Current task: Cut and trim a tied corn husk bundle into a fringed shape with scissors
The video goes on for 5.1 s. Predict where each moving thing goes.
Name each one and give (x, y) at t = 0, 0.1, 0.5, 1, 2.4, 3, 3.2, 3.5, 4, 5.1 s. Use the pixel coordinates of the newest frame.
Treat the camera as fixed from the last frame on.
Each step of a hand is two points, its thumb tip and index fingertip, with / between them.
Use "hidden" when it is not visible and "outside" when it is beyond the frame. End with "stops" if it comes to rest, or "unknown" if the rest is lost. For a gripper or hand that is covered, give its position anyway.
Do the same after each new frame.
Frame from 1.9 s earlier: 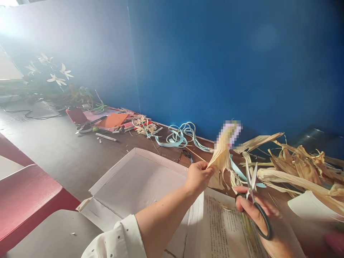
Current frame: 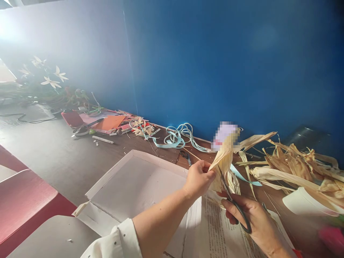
tied corn husk bundle: (225, 154) (221, 154) (204, 148) (206, 148) (207, 148) (210, 150) (213, 148) (215, 147) (212, 151) (213, 152)
left hand: (215, 172)/(212, 171) (213, 170)/(210, 169) (206, 165)/(202, 163) (207, 166)/(204, 165) (207, 166)/(206, 165) (209, 170)/(207, 170) (211, 170)/(209, 169) (214, 170)/(211, 171) stops

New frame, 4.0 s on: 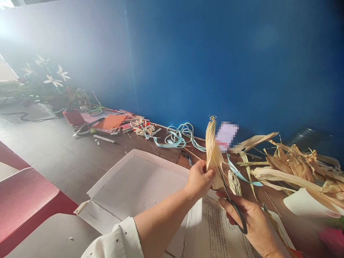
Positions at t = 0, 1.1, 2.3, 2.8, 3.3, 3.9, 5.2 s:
tied corn husk bundle: (213, 151) (214, 153) (220, 157) (214, 157) (222, 164) (223, 161) (234, 160)
black-handled scissors: (230, 200) (230, 200) (231, 199) (229, 200) (232, 200) (235, 199) (236, 199)
left hand: (214, 170)/(211, 171) (215, 170)/(212, 172) (226, 181)/(222, 180) (219, 176)/(216, 177) (227, 183)/(223, 184) (227, 182)/(222, 183) (223, 178)/(216, 178)
right hand: (221, 198)/(217, 198) (221, 198)/(217, 197) (222, 200)/(217, 193) (218, 202)/(215, 194) (220, 202)/(221, 202) (223, 199)/(229, 210) (226, 197)/(233, 214)

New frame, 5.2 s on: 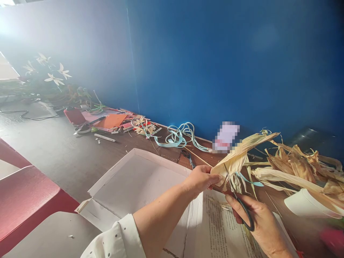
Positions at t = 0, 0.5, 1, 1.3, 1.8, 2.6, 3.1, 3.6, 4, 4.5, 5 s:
tied corn husk bundle: (235, 160) (233, 159) (234, 161) (235, 160) (236, 159) (237, 158) (232, 153) (234, 150) (229, 146) (220, 149) (220, 150)
right hand: (227, 197)/(234, 214) (226, 197)/(232, 213) (226, 197)/(227, 204) (226, 198)/(230, 208) (227, 197)/(228, 203) (229, 196)/(230, 204) (222, 199)/(214, 193) (225, 199)/(218, 196) (224, 198)/(219, 198) (224, 200)/(227, 210) (224, 198)/(220, 196)

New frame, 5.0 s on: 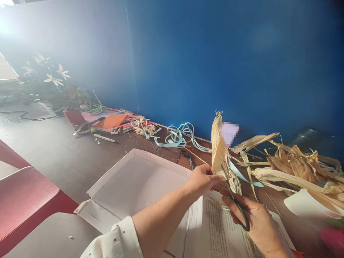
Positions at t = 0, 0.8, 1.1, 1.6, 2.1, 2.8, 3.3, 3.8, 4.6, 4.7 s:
tied corn husk bundle: (219, 150) (219, 155) (219, 155) (219, 162) (219, 162) (217, 164) stops
black-handled scissors: (234, 199) (235, 200) (234, 200) (235, 200) (235, 200) (234, 201) (238, 203) stops
right hand: (224, 199)/(220, 196) (222, 202)/(220, 197) (223, 201)/(221, 198) (222, 200)/(224, 204) (225, 199)/(228, 209) (222, 202)/(229, 210) (225, 198)/(236, 216) (224, 199)/(236, 216) (226, 199)/(232, 213) (226, 199)/(233, 214)

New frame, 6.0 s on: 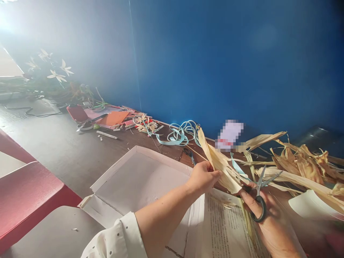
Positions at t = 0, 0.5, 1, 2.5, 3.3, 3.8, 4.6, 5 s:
tied corn husk bundle: (219, 163) (225, 170) (218, 158) (224, 145) (225, 145) (226, 144) (220, 143) (210, 146)
black-handled scissors: (259, 191) (260, 191) hidden (230, 201) (230, 202) (229, 202) (231, 201) (236, 198)
left hand: (220, 173)/(218, 174) (226, 183)/(221, 182) (215, 167)/(211, 169) (212, 162)/(213, 162) (213, 161)/(215, 162) (213, 162)/(215, 163) (213, 161)/(213, 164) (215, 166)/(210, 164)

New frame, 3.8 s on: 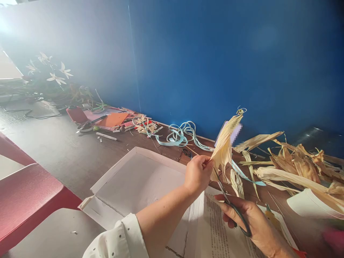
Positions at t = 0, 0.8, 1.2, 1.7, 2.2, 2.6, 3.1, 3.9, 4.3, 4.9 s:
tied corn husk bundle: (224, 144) (218, 143) (209, 146) (206, 151) (207, 150) (207, 152) (207, 152) (208, 149) (208, 149) (216, 148)
black-handled scissors: (228, 201) (230, 201) (235, 197) stops
left hand: (212, 162)/(214, 163) (212, 161)/(212, 164) (213, 166)/(209, 164) (215, 168)/(211, 165) (215, 171)/(210, 167) (214, 170)/(210, 166) (216, 168)/(214, 169) (215, 169)/(212, 168) (215, 167)/(212, 168) (217, 171)/(214, 170)
right hand: (219, 202)/(214, 201) (221, 202)/(215, 197) (225, 196)/(218, 191) (228, 195)/(221, 188) (226, 195)/(220, 190) (226, 197)/(224, 198) (225, 198)/(229, 208) (225, 203)/(228, 208) (223, 202)/(225, 205) (223, 203)/(219, 190)

